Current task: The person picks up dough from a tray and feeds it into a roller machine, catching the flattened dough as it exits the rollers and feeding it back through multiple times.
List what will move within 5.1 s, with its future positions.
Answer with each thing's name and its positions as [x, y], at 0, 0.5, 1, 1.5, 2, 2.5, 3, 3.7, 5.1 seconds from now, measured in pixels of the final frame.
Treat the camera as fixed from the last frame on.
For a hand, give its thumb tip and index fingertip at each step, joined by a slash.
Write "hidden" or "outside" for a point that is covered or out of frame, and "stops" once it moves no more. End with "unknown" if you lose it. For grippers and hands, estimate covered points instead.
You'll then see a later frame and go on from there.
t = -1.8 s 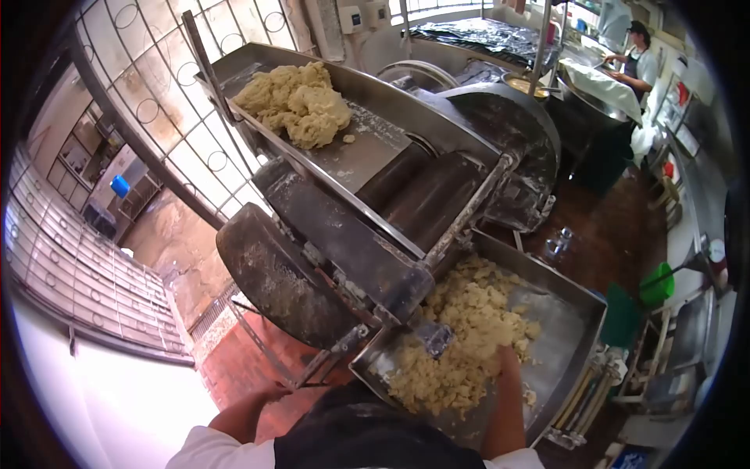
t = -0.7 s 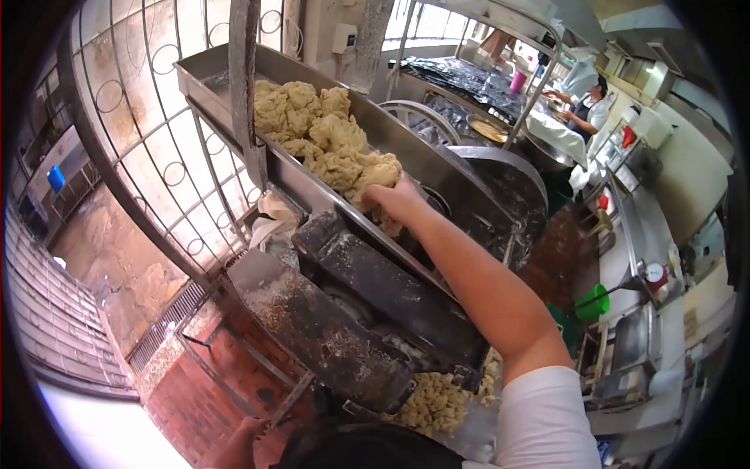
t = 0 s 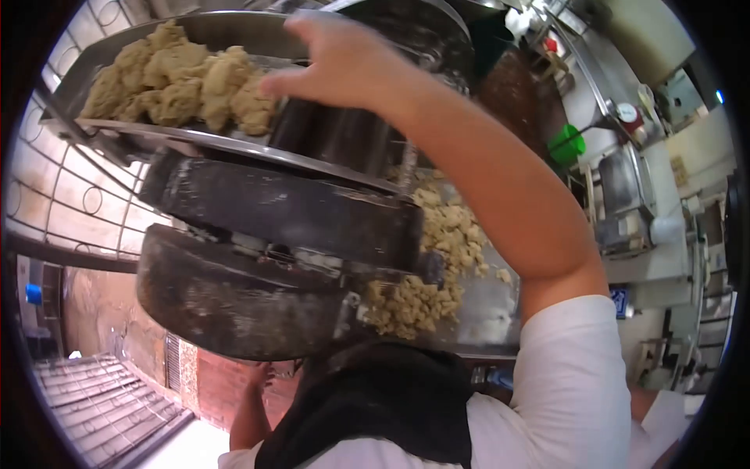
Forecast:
large dough clump: [238, 91] [238, 91] [238, 91] [238, 91] [238, 91] [185, 83] [179, 78] [188, 86] [218, 115]
medium dough clump: hidden hidden [435, 209] [437, 214] [502, 220] [544, 216] outside [213, 50] [235, 53]
left hand: [270, 361]/[272, 362] [297, 368]/[293, 369] [324, 400]/[316, 403] [339, 378]/[320, 376] [406, 170]/[379, 136] [237, 150]/[232, 115] [233, 127]/[205, 68] [234, 129]/[198, 59] [239, 109]/[219, 61]
right hand: [284, 90]/[307, 33] [463, 234]/[462, 206] [434, 227]/[418, 202] [441, 224]/[438, 202] [503, 226]/[508, 210] [545, 219]/[541, 206] outside/[320, 0] [222, 47]/[228, 35] outside

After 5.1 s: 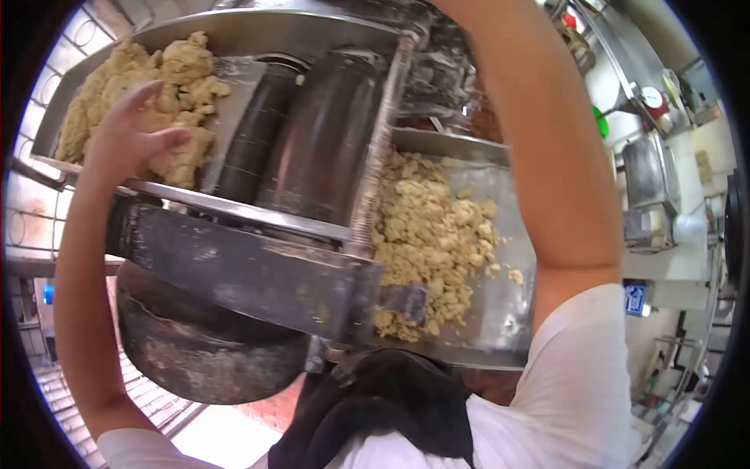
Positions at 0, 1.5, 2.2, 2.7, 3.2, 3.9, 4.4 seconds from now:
small dough clump: hidden [543, 252] [83, 64] hidden hidden hidden hidden
left hand: [179, 134]/[156, 82] [92, 96]/[79, 91] unknown
right hand: outside [563, 231]/[549, 229] [65, 86]/[90, 44] [123, 90]/[127, 22] [550, 165]/[548, 164] [493, 262]/[493, 265] [474, 302]/[477, 304]

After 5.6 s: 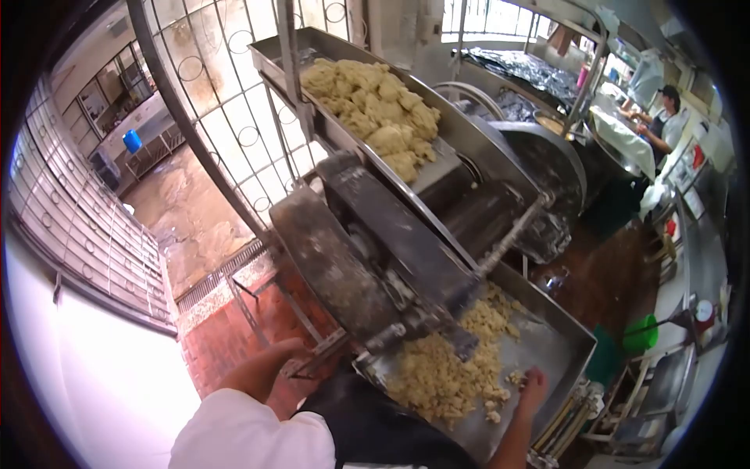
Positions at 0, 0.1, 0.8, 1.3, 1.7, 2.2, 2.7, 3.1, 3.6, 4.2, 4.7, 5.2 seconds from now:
pile of crumbled dough pieces: [451, 363] [451, 363] [451, 363] [451, 363] [451, 363] [451, 363] [452, 339] [440, 351] [439, 373] [442, 377] [425, 384] [433, 388]
left hand: [315, 356]/[308, 349] [307, 340]/[301, 336] [292, 221]/[295, 226] [300, 298]/[298, 303] [316, 320]/[313, 323] [378, 358]/[361, 351] [362, 377]/[364, 383] [359, 381]/[364, 387] [364, 380]/[374, 381] [366, 379]/[368, 383] stops
right hand: [533, 367]/[532, 365] [543, 356]/[545, 352] [519, 314]/[526, 306] [522, 359]/[531, 357] [537, 361]/[541, 360] [502, 324]/[504, 321] [482, 276]/[489, 269] [460, 293]/[463, 291] [427, 363]/[428, 364] [494, 297]/[496, 294] [457, 363]/[452, 364] [528, 301]/[529, 300]

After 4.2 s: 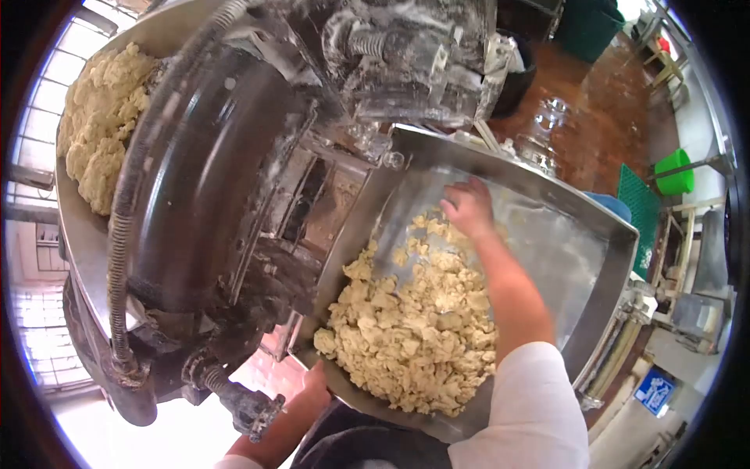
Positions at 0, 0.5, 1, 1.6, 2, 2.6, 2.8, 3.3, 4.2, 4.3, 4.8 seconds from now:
pile of crumbled dough pieces: [412, 328] [399, 336] [412, 336] [400, 336] [408, 336] [393, 334] [397, 335] [408, 333] stops
right hand: [448, 196]/[451, 188] [410, 322]/[409, 320] [504, 191]/[508, 186] [431, 266]/[436, 267] [502, 226]/[519, 206] [425, 316]/[439, 288] [442, 305]/[447, 290] [458, 256]/[454, 256] [558, 123]/[557, 109] [539, 120]/[532, 108] [461, 246]/[460, 247]

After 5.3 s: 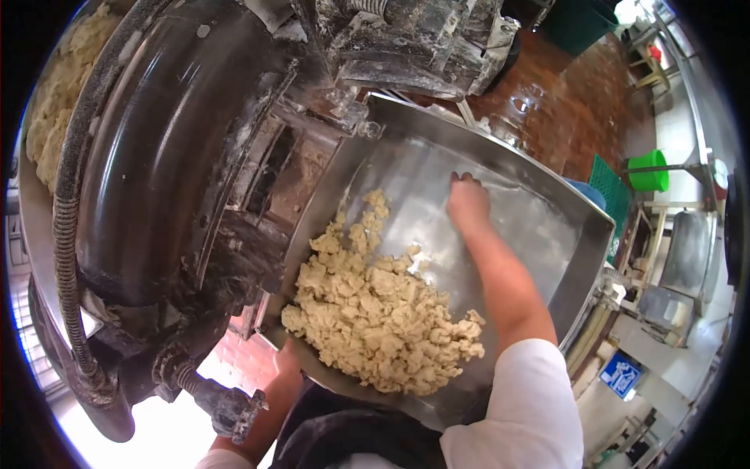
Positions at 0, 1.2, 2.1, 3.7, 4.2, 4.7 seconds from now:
pile of crumbled dough pieces: [377, 314] [361, 317] [371, 322] hidden [362, 337] [387, 336]
right hand: [457, 190]/[456, 181] [377, 195]/[393, 165] [397, 226]/[412, 205] unknown

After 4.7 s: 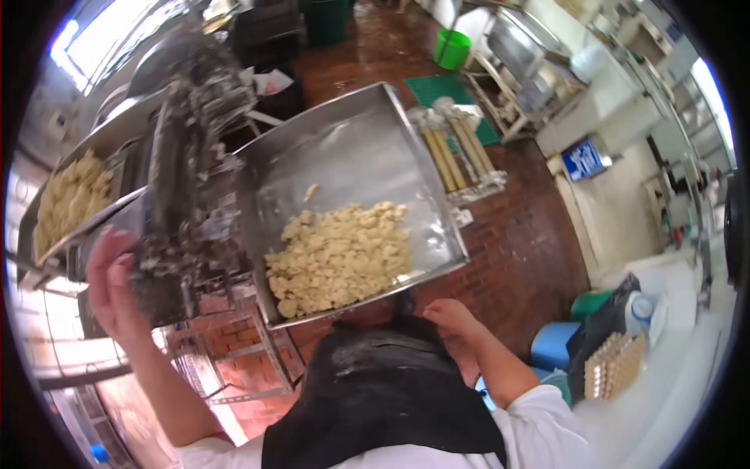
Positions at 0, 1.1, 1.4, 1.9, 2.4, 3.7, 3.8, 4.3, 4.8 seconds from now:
metal adjustment knob: [217, 260] [212, 242] [214, 240] [213, 249] [209, 235] stops
metal adjustment knob: [220, 94] [220, 94] [215, 89] [217, 100] [201, 87] hidden hidden hidden hidden
left hand: [115, 261]/[112, 228] [201, 249]/[228, 240] [209, 240]/[234, 240] [212, 250]/[234, 237] [250, 259]/[269, 233] [103, 231]/[83, 227] [117, 208]/[85, 220] [99, 213]/[71, 228] [114, 216]/[83, 212]
right hand: [425, 311]/[427, 307] [276, 153]/[292, 156] [211, 90]/[225, 101] [211, 100]/[227, 100] [363, 118]/[366, 116] [471, 208]/[466, 214] [475, 208]/[468, 215] [478, 200]/[469, 206] [491, 190]/[486, 194]

